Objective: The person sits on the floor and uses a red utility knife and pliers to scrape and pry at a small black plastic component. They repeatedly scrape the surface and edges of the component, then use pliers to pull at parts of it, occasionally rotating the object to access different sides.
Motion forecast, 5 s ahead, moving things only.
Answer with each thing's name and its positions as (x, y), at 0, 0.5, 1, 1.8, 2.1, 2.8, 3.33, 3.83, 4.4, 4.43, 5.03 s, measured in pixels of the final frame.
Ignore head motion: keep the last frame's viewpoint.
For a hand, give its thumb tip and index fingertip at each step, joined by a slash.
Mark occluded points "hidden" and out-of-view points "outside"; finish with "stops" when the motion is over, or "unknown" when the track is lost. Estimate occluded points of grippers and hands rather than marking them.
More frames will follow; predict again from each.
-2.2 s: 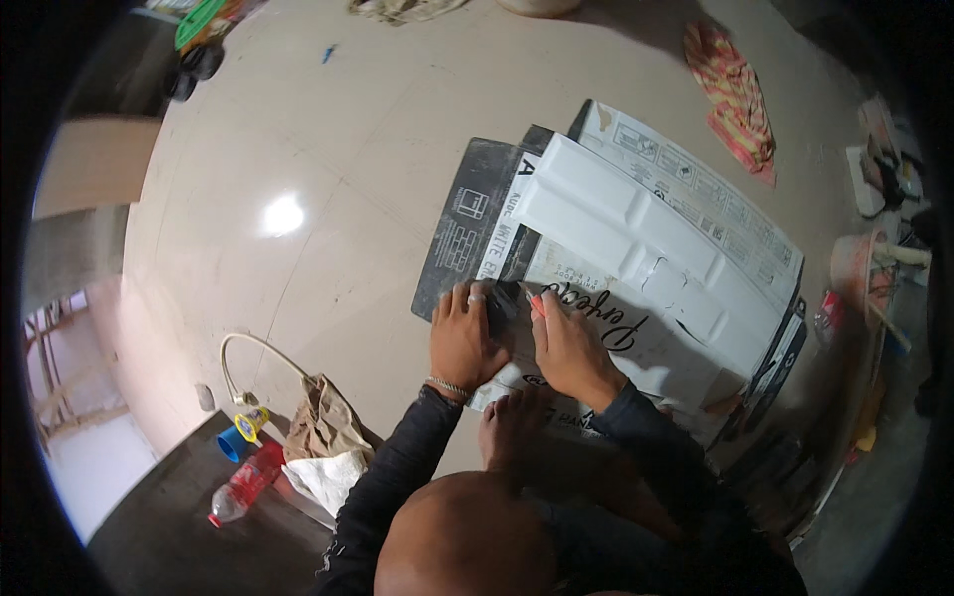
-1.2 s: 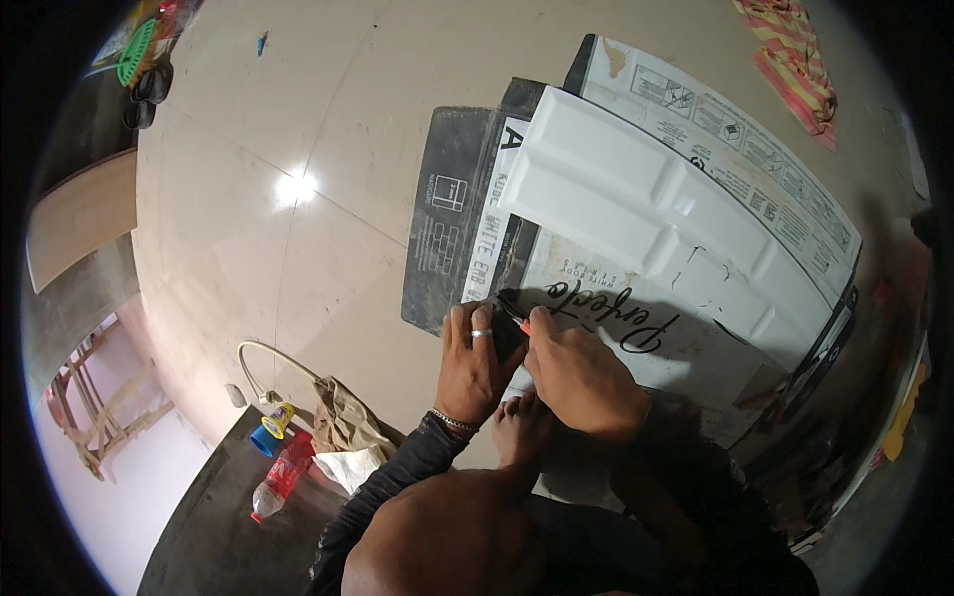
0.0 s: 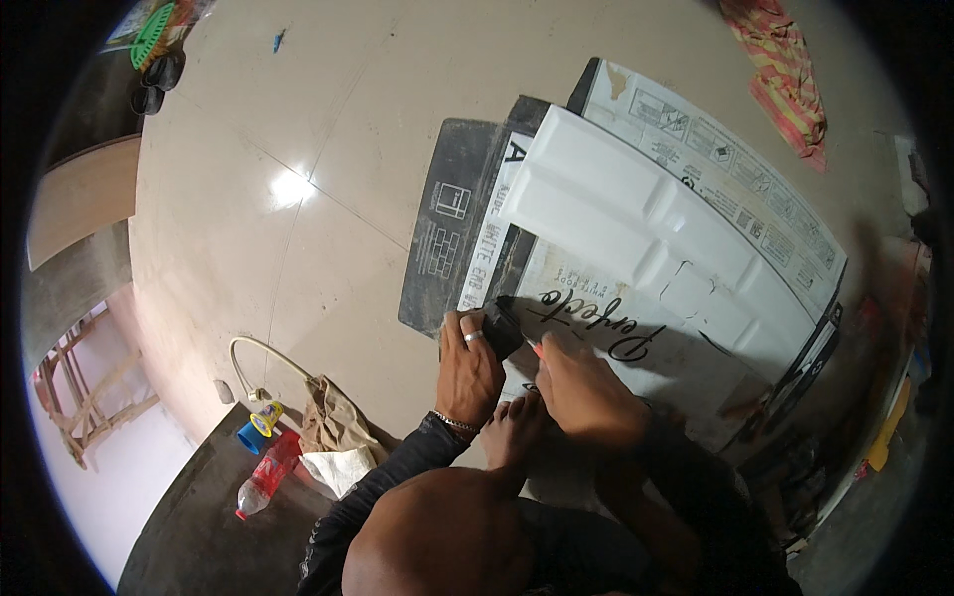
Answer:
red utility knife: (538, 350) (521, 332) (540, 343) (546, 342) (519, 332) (553, 356) (517, 331) (531, 334) (564, 355) (564, 348) (520, 331)
right hand: (539, 364)/(550, 353) (522, 352)/(535, 341) (540, 358)/(551, 346) (547, 357)/(554, 345) (518, 347)/(531, 335) (551, 369)/(560, 362) (522, 348)/(531, 334) (533, 345)/(543, 334) (559, 363)/(569, 353) (565, 364)/(576, 356) (524, 347)/(532, 334)

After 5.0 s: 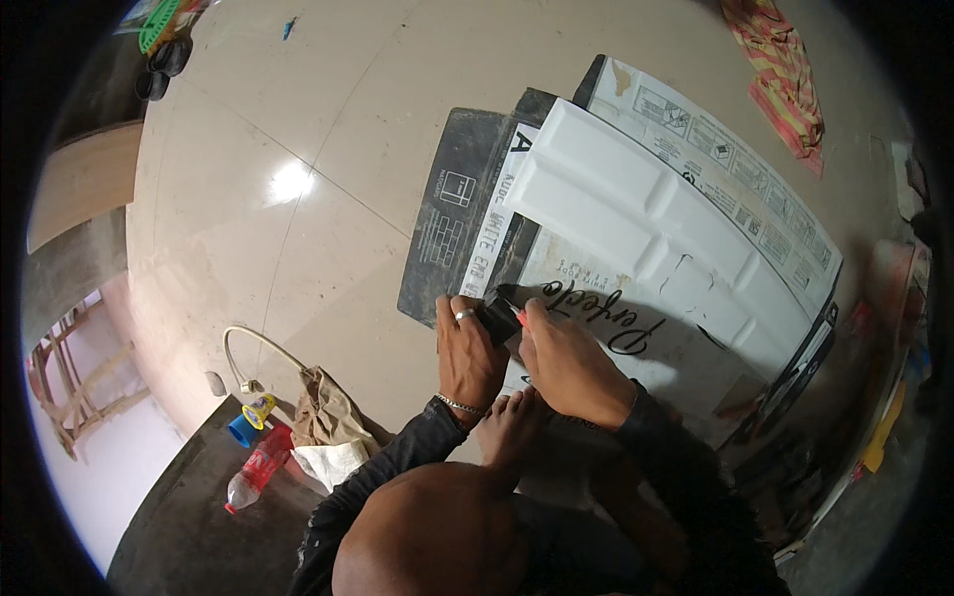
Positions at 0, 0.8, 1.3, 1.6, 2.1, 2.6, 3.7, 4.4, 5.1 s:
black plastic box component: (499, 317) (587, 350) (697, 430) (715, 443) (699, 457) (681, 438) (643, 464) (669, 449) (646, 463)
red utility knife: (523, 319) (655, 409) stops
orange-handled snips (pliers): hidden hidden hidden hidden (855, 400) (758, 415) (703, 410) (730, 447) (702, 448)
left hand: (484, 330)/(473, 310) (571, 370)/(595, 326) (675, 471)/(691, 405) (688, 479)/(701, 434) (672, 488)/(720, 420) (660, 481)/(710, 382) (616, 474)/(700, 405) (653, 469)/(711, 401) (634, 480)/(690, 419)
right hand: (525, 338)/(533, 325) (702, 400)/(721, 383) (728, 396)/(734, 389) (760, 410)/(769, 406) (815, 484)/(806, 466) (777, 454)/(764, 412) (698, 448)/(661, 400) (720, 469)/(756, 445) (696, 467)/(730, 447)

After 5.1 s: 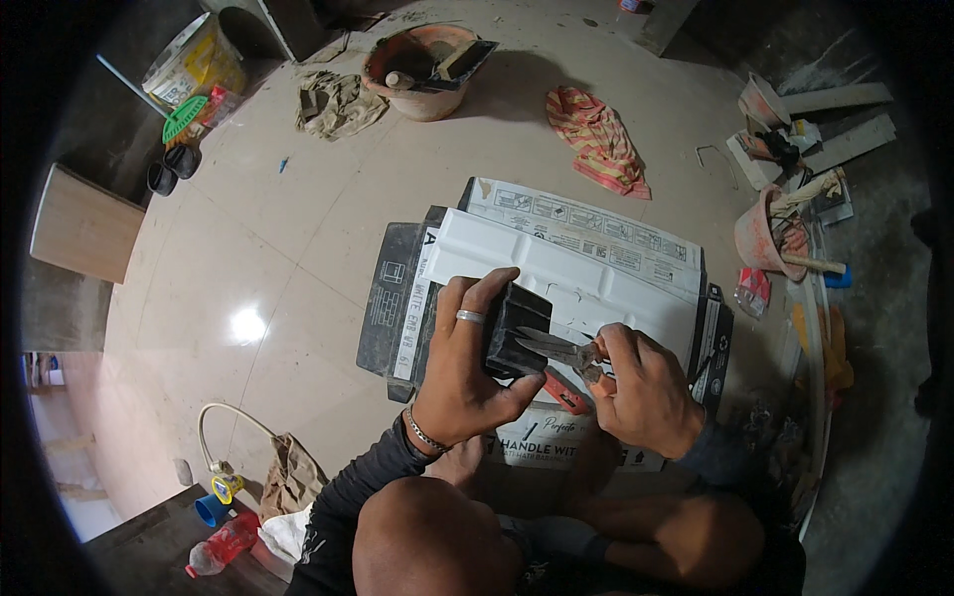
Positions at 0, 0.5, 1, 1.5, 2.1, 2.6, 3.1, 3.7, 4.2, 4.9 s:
black plastic box component: (516, 331) (528, 326) (520, 331) (530, 327) (532, 334) (532, 342) (536, 341) (543, 347) (521, 331) (532, 341)
orange-handled snips (pliers): (584, 358) (596, 350) (599, 360) (605, 358) (606, 361) (651, 341) (600, 367) (594, 375) (614, 364) (601, 380)
left hand: (528, 370)/(510, 272) (539, 368)/(523, 270) (533, 372)/(512, 279) (536, 366)/(522, 276) (540, 379)/(524, 278) (532, 382)/(533, 291) (534, 382)/(534, 286) (534, 383)/(545, 295) (535, 371)/(511, 277) (527, 380)/(530, 288)
right hand: (594, 382)/(602, 344) (609, 367)/(617, 341) (609, 383)/(616, 350) (609, 384)/(616, 362) (617, 381)/(620, 346) (627, 355)/(638, 350) (605, 383)/(617, 360) (596, 390)/(609, 381) (609, 377)/(626, 357) (605, 403)/(616, 390)

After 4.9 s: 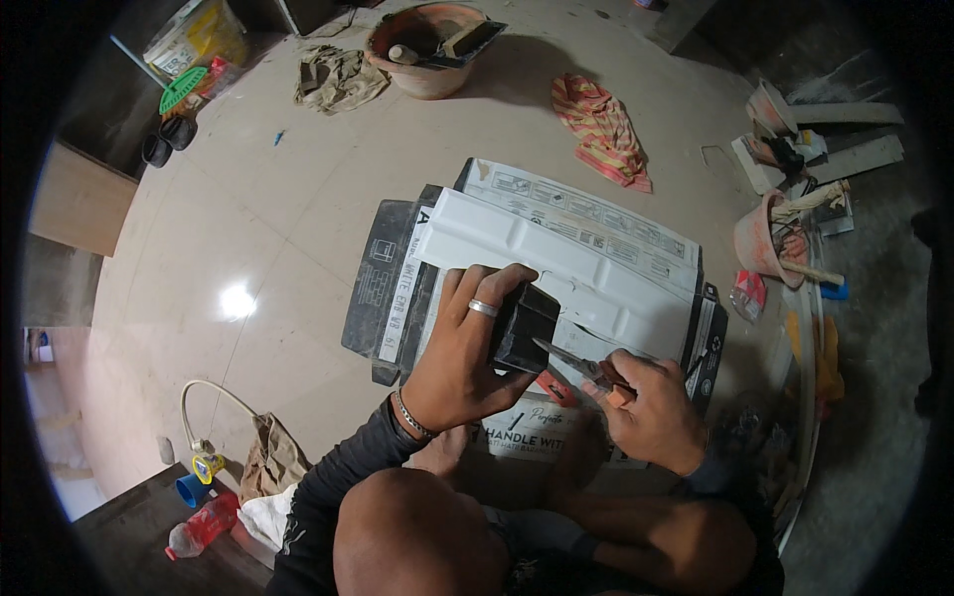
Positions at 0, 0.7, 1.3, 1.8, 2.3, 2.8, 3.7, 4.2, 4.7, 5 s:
orange-handled snips (pliers): (593, 372) (609, 367) (615, 367) (609, 365) (609, 364) (613, 362) (612, 362) (618, 369) (647, 336) (639, 352)
left hand: (517, 368)/(526, 272) (519, 373)/(517, 269) (525, 368)/(512, 262) (509, 364)/(508, 269) (518, 364)/(509, 266) (518, 363)/(508, 262) (521, 366)/(509, 265) (515, 371)/(510, 277) (537, 376)/(544, 292) (535, 367)/(532, 277)
right hand: (596, 397)/(608, 384) (635, 381)/(632, 356) (613, 378)/(628, 362) (636, 381)/(635, 356) (623, 379)/(626, 354) (638, 378)/(638, 351) (621, 382)/(626, 349) (638, 382)/(641, 355) (624, 352)/(646, 351) (625, 371)/(651, 346)

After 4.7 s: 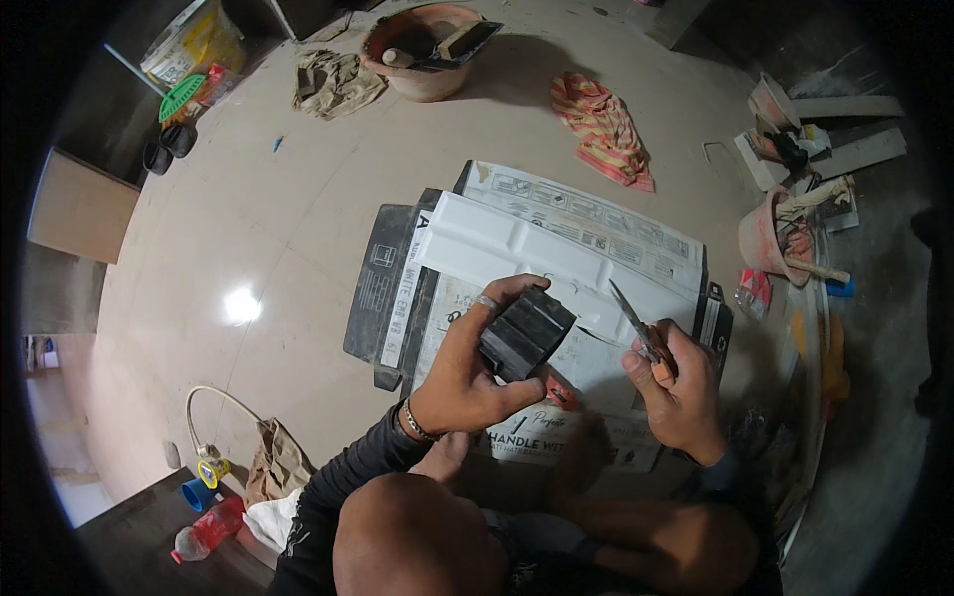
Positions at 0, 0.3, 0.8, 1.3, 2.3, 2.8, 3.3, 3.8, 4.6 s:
black plastic box component: (526, 334) (523, 325) (525, 328) (518, 326) (529, 312) (537, 302) (528, 311) (518, 314) (507, 328)
orange-handled snips (pliers): (648, 340) (640, 357) (641, 355) (629, 346) (627, 358) (627, 354) (635, 357) (631, 354) (611, 354)
left hand: (536, 382)/(543, 297) (534, 373)/(530, 282) (535, 379)/(515, 268) (532, 372)/(512, 267) (503, 276)/(543, 284) (509, 285)/(537, 288) (552, 344)/(531, 277) (494, 337)/(541, 280) (512, 395)/(510, 265)
right hand: (625, 357)/(648, 355) (626, 377)/(653, 351) (636, 373)/(660, 335) (642, 366)/(659, 334) (605, 370)/(615, 366) (604, 369)/(615, 360) (610, 365)/(615, 360) (609, 363)/(628, 352) (628, 366)/(649, 302)

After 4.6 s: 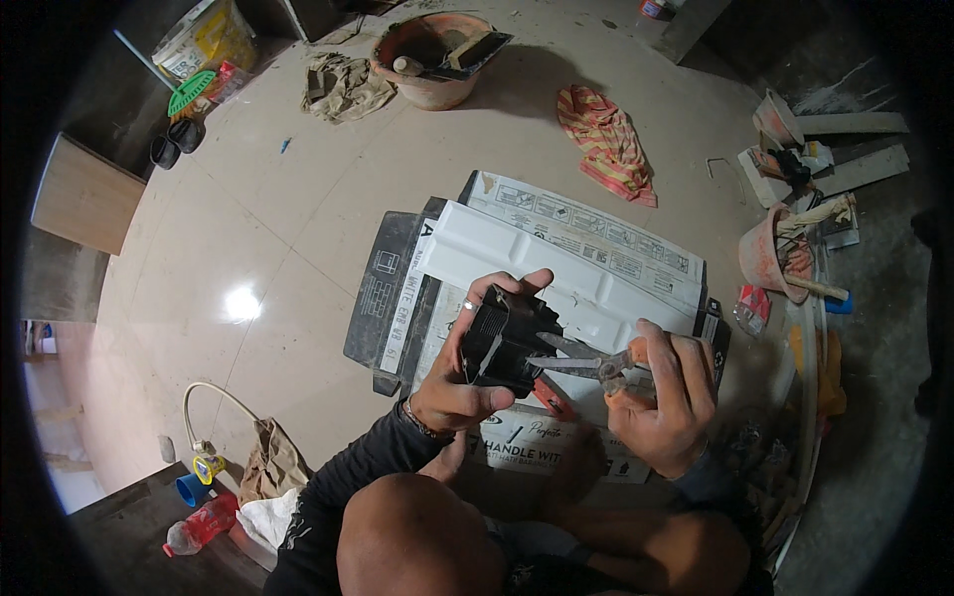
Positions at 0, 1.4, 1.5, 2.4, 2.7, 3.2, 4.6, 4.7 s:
black plastic box component: (507, 340) (516, 316) (518, 315) (523, 321) (529, 335) (527, 366) (533, 389) (532, 388)
orange-handled snips (pliers): (608, 368) (614, 331) (615, 330) (625, 330) (613, 332) (621, 354) (614, 372) (614, 369)
left hand: (510, 405)/(512, 278) (547, 349)/(522, 285) (550, 351)/(523, 286) (534, 348)/(524, 296) (551, 377)/(535, 306) (536, 405)/(539, 341) (530, 395)/(549, 360) (529, 394)/(546, 361)
right hand: (624, 380)/(647, 319) (631, 347)/(631, 309) (630, 347)/(631, 308) (625, 349)/(630, 316) (632, 354)/(631, 314) (649, 359)/(637, 323) (643, 378)/(632, 346) (642, 380)/(632, 348)

